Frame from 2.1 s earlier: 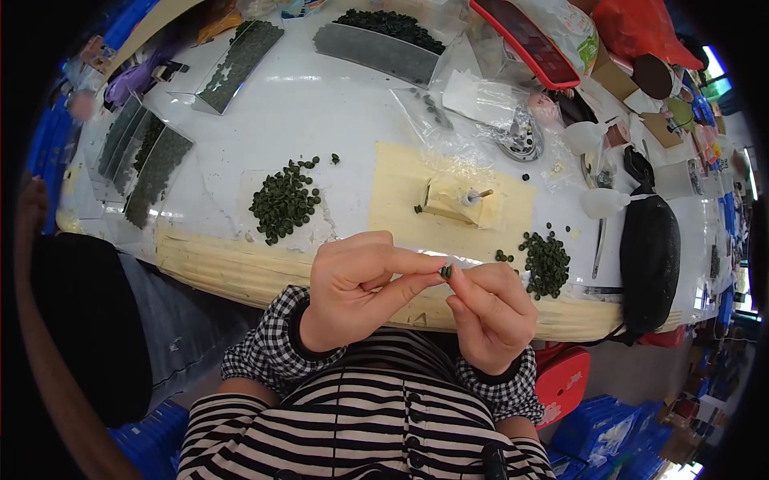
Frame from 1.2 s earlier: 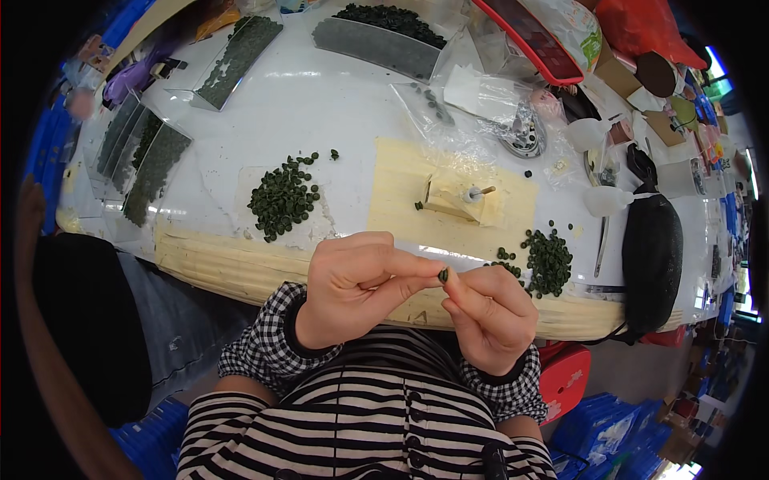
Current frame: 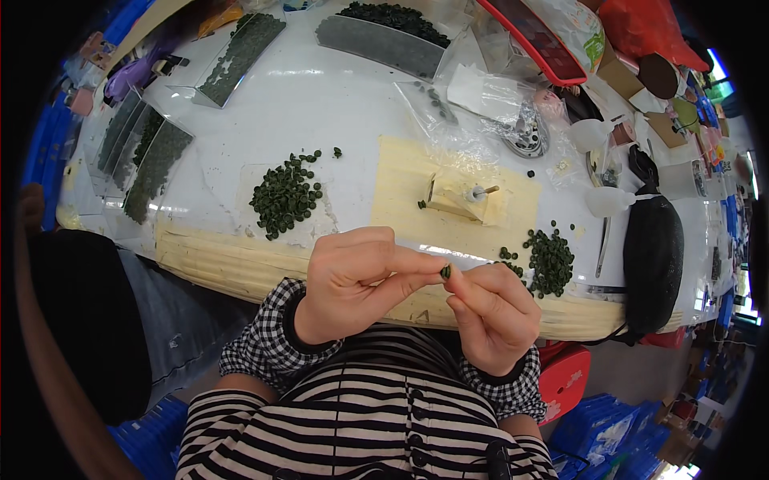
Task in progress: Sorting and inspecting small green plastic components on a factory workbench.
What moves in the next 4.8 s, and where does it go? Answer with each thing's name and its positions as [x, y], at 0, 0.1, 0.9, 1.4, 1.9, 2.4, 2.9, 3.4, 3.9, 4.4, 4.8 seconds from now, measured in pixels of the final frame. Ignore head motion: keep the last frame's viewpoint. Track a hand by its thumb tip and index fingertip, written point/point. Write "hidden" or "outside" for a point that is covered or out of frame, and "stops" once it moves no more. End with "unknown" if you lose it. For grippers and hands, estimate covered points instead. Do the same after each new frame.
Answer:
right hand: [440, 296]/[447, 267] [442, 296]/[448, 267] [440, 295]/[444, 269] [441, 295]/[444, 270] [442, 290]/[447, 264] [439, 291]/[447, 263] [438, 292]/[445, 263] [437, 292]/[444, 265] [443, 287]/[450, 256] [441, 282]/[444, 250] [440, 281]/[446, 248]

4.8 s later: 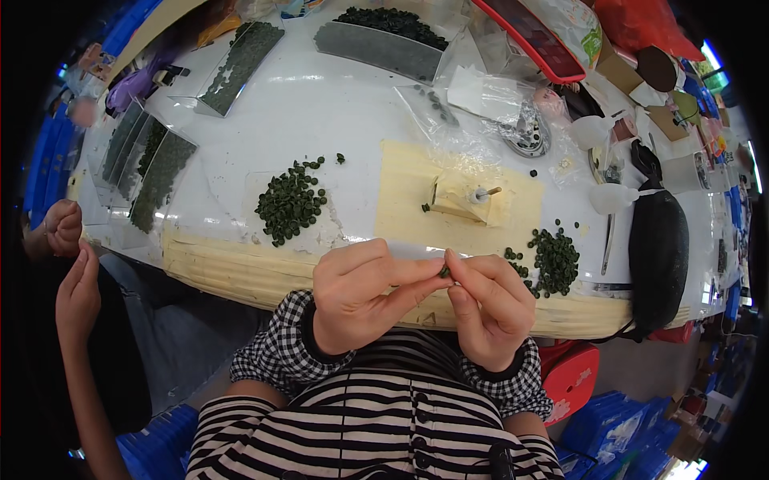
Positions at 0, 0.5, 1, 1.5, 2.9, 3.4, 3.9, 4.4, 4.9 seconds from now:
small green plastic component: [445, 271] [444, 271] [444, 270] [382, 251] [384, 251] [384, 251] hidden hidden hidden
left hand: [437, 281]/[435, 260] [436, 283]/[433, 263] [434, 279]/[432, 263] [376, 259]/[374, 242] [309, 206]/[325, 173] [329, 195]/[365, 196] [390, 216]/[424, 245] [428, 244]/[447, 261] [437, 274]/[449, 257]
right hand: [446, 283]/[450, 251] [446, 282]/[449, 249] [445, 281]/[448, 248] [502, 452]/[511, 416] [489, 381]/[509, 342] [544, 288]/[545, 283] [466, 289]/[479, 274] [448, 268]/[455, 259] [460, 269]/[467, 262]

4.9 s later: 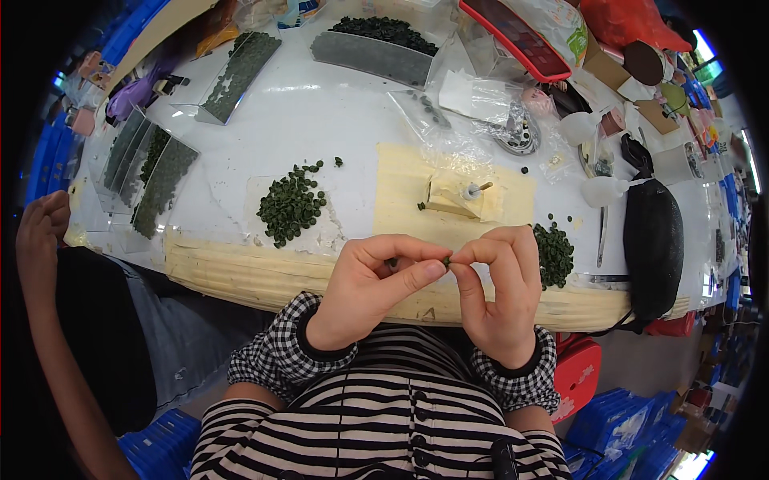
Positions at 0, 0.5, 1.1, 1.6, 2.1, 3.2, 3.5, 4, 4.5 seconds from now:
small green plastic component: [446, 262] [425, 238] [428, 243] [433, 249] [428, 244] [432, 248] [435, 254] [456, 268] [453, 261]
small green plastic cap: hidden hidden hidden hidden hidden hidden hidden [477, 262] [459, 258]
needle glue applicator: [483, 187] [483, 187] [494, 228] [470, 232] [504, 185] [483, 185] stops
left hand: [435, 268]/[445, 252] [414, 248]/[426, 231] [418, 250]/[428, 235] [420, 256]/[433, 239] [417, 252]/[426, 236] [423, 254]/[431, 239] [427, 260]/[434, 243] [445, 274]/[451, 259] [439, 267]/[446, 252]
right hand: [456, 263]/[462, 255] [506, 194]/[511, 176] [505, 217]/[510, 216] [487, 221]/[476, 219] [512, 178]/[520, 182] [493, 267]/[496, 260] [493, 266]/[498, 261] [478, 270]/[482, 259] [457, 268]/[465, 256]

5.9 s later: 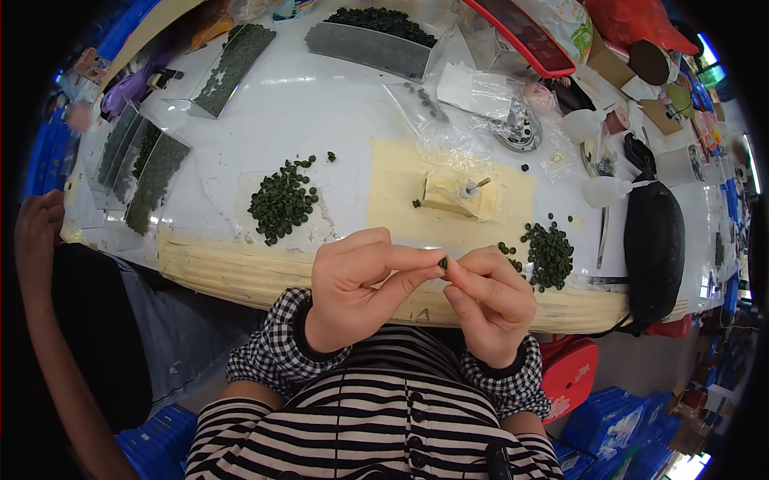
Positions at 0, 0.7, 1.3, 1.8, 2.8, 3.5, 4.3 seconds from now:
left hand: [430, 270]/[439, 250] [427, 273]/[434, 254] [428, 277]/[429, 257] [426, 277]/[431, 257] [425, 280]/[433, 264] [424, 277]/[432, 260] [424, 274]/[432, 254]

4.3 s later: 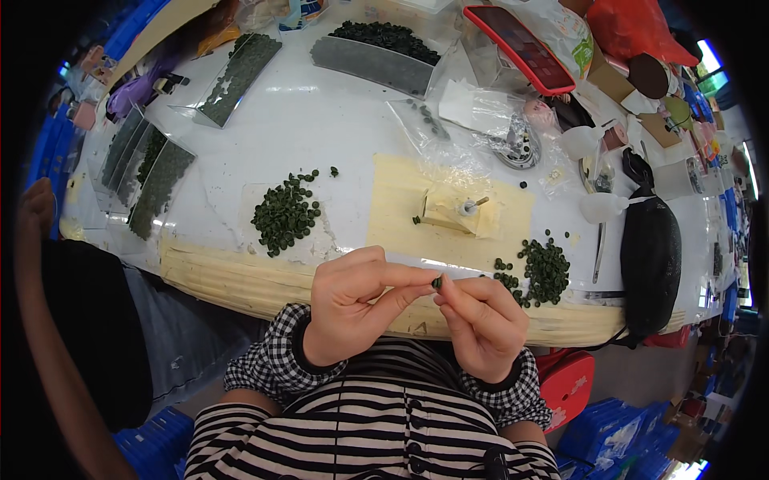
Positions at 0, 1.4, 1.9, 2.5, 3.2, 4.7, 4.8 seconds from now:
small green plastic component: [435, 283] [435, 303] [444, 303] [437, 284] stops
small green plastic cap: [440, 283] [439, 302] [447, 302] [440, 283] stops
left hand: [422, 289]/[429, 270] [420, 307]/[431, 289] [426, 311]/[439, 293] [422, 291]/[430, 273] [426, 297]/[430, 279] [424, 292]/[435, 271] [425, 291]/[433, 270]
right hand: [437, 304]/[440, 278] [447, 316]/[443, 292] [450, 314]/[449, 298] [445, 302]/[445, 281] [446, 306]/[445, 286] [442, 305]/[442, 281] [442, 304]/[442, 280]

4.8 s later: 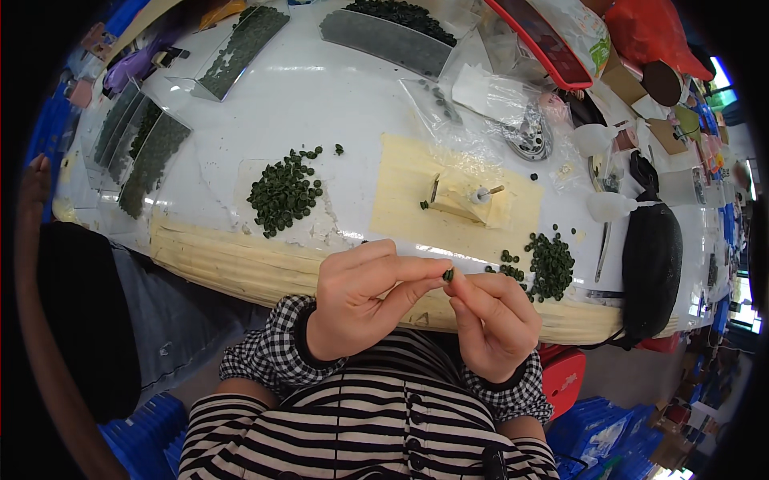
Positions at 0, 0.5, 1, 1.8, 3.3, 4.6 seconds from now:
small green plastic component: [447, 276] [446, 279] [444, 283] [446, 278] [377, 230] [377, 230]
small green plastic cap: [451, 275] [450, 278] [447, 282] [449, 276] [377, 229] [377, 229]
left hand: [432, 280]/[443, 259] [433, 285]/[444, 265] [434, 290]/[443, 269] [431, 283]/[444, 263] [301, 201]/[315, 173] [353, 220]/[385, 206]
right hand: [449, 295]/[452, 270] [448, 302]/[447, 276] [446, 300]/[446, 280] [449, 296]/[453, 272] [474, 281]/[479, 258] [486, 273]/[492, 266]

